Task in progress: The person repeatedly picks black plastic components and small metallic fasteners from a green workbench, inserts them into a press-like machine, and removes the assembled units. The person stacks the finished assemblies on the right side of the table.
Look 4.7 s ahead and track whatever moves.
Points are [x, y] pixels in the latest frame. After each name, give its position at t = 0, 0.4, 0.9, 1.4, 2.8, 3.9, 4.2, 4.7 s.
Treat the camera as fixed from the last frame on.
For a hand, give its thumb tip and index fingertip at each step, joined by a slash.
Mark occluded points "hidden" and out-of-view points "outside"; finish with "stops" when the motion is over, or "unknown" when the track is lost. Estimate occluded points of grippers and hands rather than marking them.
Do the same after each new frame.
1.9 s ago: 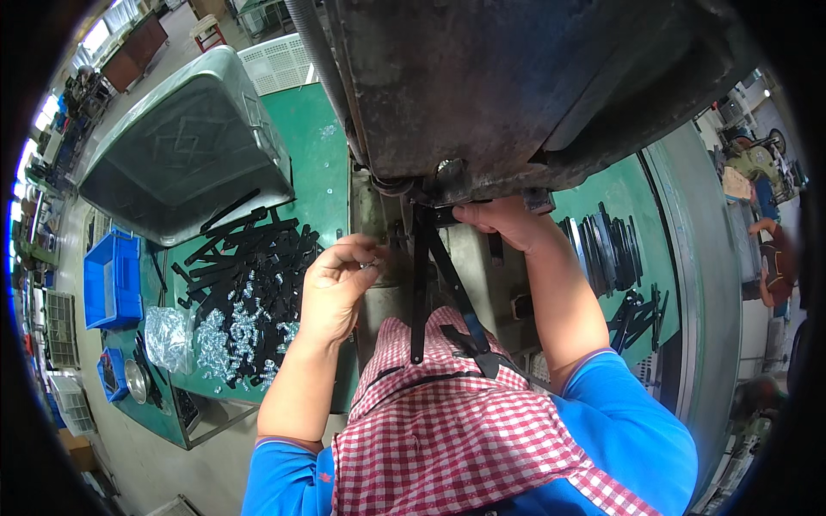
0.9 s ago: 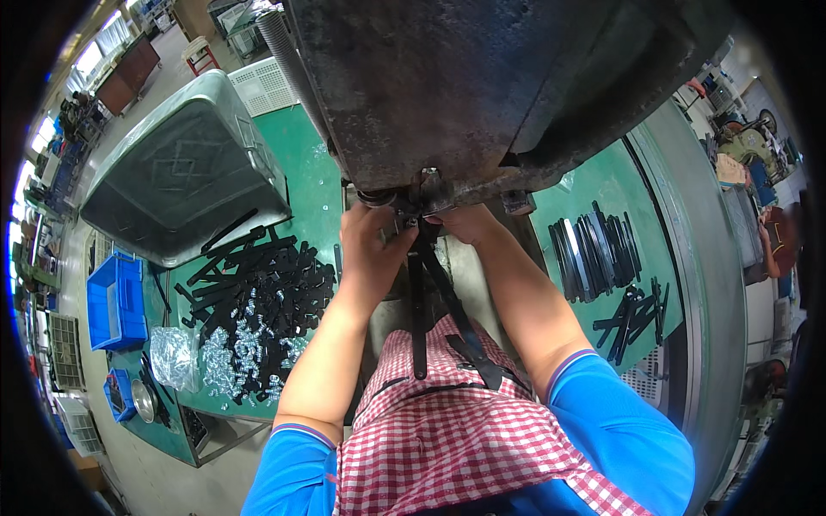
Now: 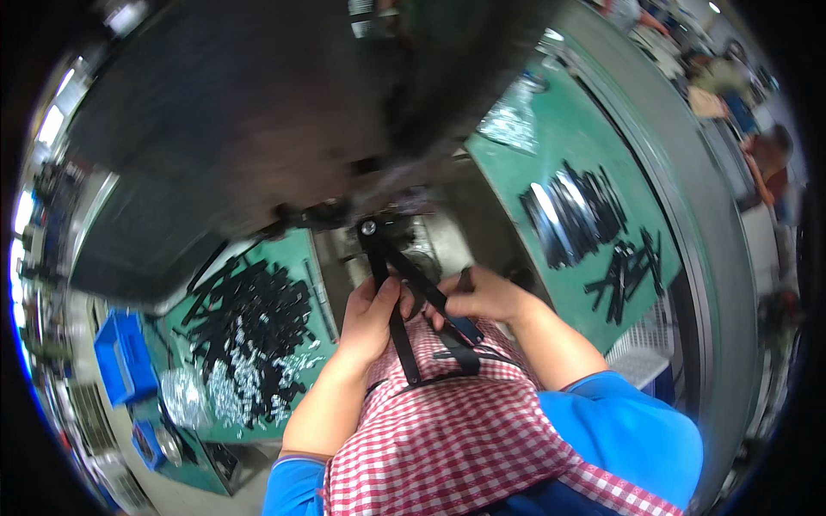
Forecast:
hinged black strip assembly: [410, 286] [602, 265] hidden hidden hidden hidden hidden hidden
black flat strip with holes: hidden hidden [526, 310] [497, 321] [392, 291] stops
small black plate: hidden hidden hidden hidden hidden [231, 357] [209, 361] [293, 295]
left hand: [395, 280]/[407, 281] [454, 326]/[445, 293] [278, 302]/[270, 290] [256, 277]/[257, 273] [343, 372]/[357, 373] [236, 357]/[229, 358] [216, 361]/[213, 354] [305, 296]/[295, 263]
right hand: [444, 310]/[433, 309] [597, 267]/[586, 269] [540, 247]/[523, 249] [519, 264]/[500, 269] [375, 158]/[389, 160] [338, 163]/[344, 152] [352, 147]/[357, 141] [369, 220]/[358, 202]

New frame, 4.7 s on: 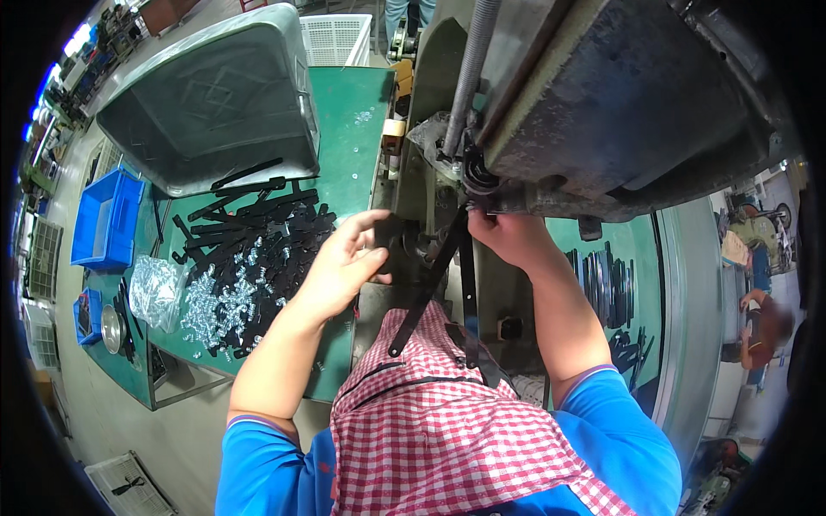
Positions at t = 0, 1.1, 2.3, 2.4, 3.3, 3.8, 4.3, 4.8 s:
black flat strip with holes: [469, 286] [467, 290] [478, 286] [478, 289] [471, 282] [471, 282] [470, 306] [465, 295]
long black flat strip: [429, 286] [434, 292] [458, 288] [459, 291] [458, 283] [458, 283] [452, 294] [441, 291]
small black plate: [388, 245] [464, 204] hidden hidden [478, 232] [478, 232] hidden hidden
small silver rivet: hidden hidden hidden [323, 297] [426, 330] [445, 305] [463, 211] [459, 216]
left hand: [384, 251]/[382, 216] [457, 213]/[449, 189] [328, 309]/[327, 296] [324, 303]/[322, 292] [428, 344]/[420, 321] [421, 301]/[421, 308] [450, 279]/[466, 284] [459, 284]/[455, 305]
right hand: [475, 213]/[474, 193] [487, 194]/[484, 190] [480, 206]/[482, 196] [479, 205]/[482, 199] [441, 338]/[443, 325] [457, 308]/[461, 296] [458, 225]/[463, 211] [477, 200]/[478, 186]

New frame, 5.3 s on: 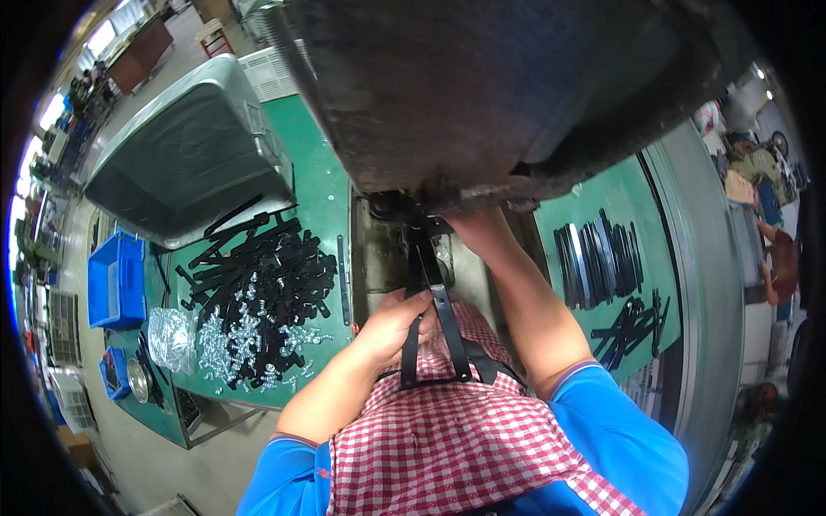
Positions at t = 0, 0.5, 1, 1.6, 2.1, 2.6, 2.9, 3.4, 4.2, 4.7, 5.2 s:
black flat strip with holes: [441, 303] [559, 306] [570, 263] hidden hidden hidden hidden hidden hidden hidden hidden
long black flat strip: [414, 307] [561, 305] [566, 263] hidden hidden hidden hidden hidden hidden hidden hidden
black flat strip with holes: hidden hidden hidden hidden [590, 277] [544, 270] [523, 274] [479, 263] [459, 265] [454, 264] [448, 260]
long black flat strip: hidden hidden hidden hidden hidden hidden [220, 283] [378, 275] [407, 284] [395, 275] [401, 276]
left hand: [429, 291]/[451, 298] [498, 327]/[498, 299] [476, 341]/[470, 318] [273, 292]/[264, 279] [248, 265]/[247, 265] [259, 292]/[254, 286] [236, 297]/[230, 297] [365, 370]/[384, 356] [387, 374]/[399, 362] [382, 369]/[387, 359] [389, 364]/[398, 356]
right hand: [433, 208]/[440, 198] [570, 319]/[557, 319] [569, 274]/[590, 257] [586, 264]/[588, 262] [600, 249]/[597, 251] [546, 268]/[543, 269] [525, 275]/[521, 278] [486, 269]/[479, 236] [468, 271]/[456, 225] [467, 274]/[455, 229] [460, 272]/[448, 230]

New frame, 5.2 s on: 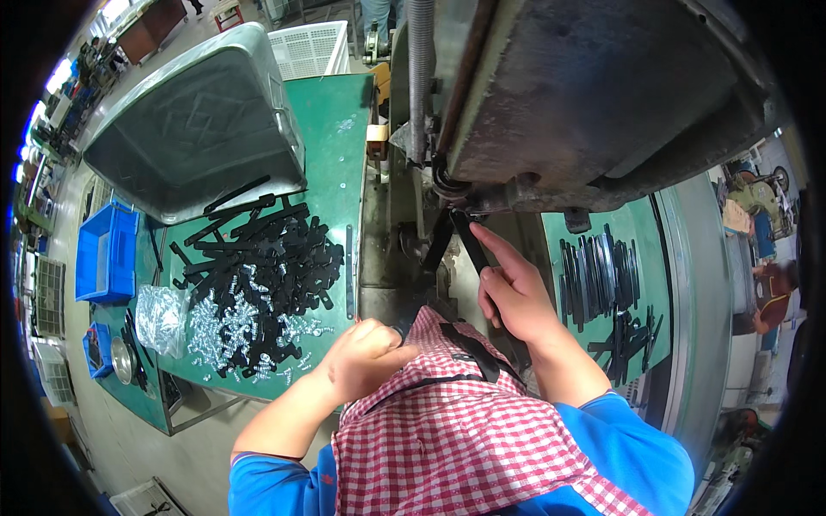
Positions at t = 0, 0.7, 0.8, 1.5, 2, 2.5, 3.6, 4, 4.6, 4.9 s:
black flat strip with holes: [479, 262] [476, 277] [476, 277] [476, 277] [476, 277] [476, 277] [476, 277] [476, 277] [469, 287] [466, 296]
long black flat strip: [425, 273] [444, 289] [444, 289] [444, 289] [444, 289] [444, 289] [444, 289] [444, 289] [453, 287] [458, 294]
small black plate: hidden hidden hidden hidden hidden [249, 304] [468, 290] [477, 223] hidden hidden
small silver rivet: hidden hidden hidden hidden hidden hidden [371, 301] [387, 300] [436, 211] [436, 213]
left hand: [401, 363]/[411, 355] [272, 311]/[264, 296] [263, 300]/[253, 287] [271, 287]/[260, 276] [251, 297]/[245, 294] [255, 315]/[248, 300] [363, 299]/[362, 289] [391, 311]/[380, 288] [431, 224]/[427, 206] [445, 223]/[437, 205]
right hand: [485, 275]/[475, 232] [430, 137]/[434, 134] [426, 141]/[435, 135] [432, 135]/[434, 129] [463, 219]/[464, 209] [479, 260]/[479, 242] [473, 292]/[468, 268] [499, 215]/[499, 205] [443, 198]/[436, 186] [446, 192]/[440, 184]

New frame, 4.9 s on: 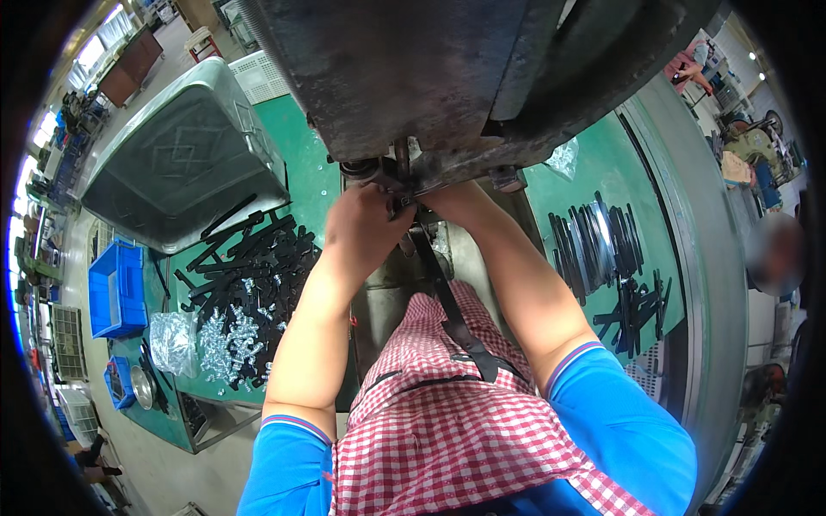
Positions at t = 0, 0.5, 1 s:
long black flat strip: [436, 281] [427, 286] [415, 288]
left hand: [407, 211]/[398, 196] [439, 290]/[448, 284] [442, 287]/[443, 290]
right hand: [406, 182]/[402, 175] [396, 187]/[400, 181] [442, 238]/[426, 235]

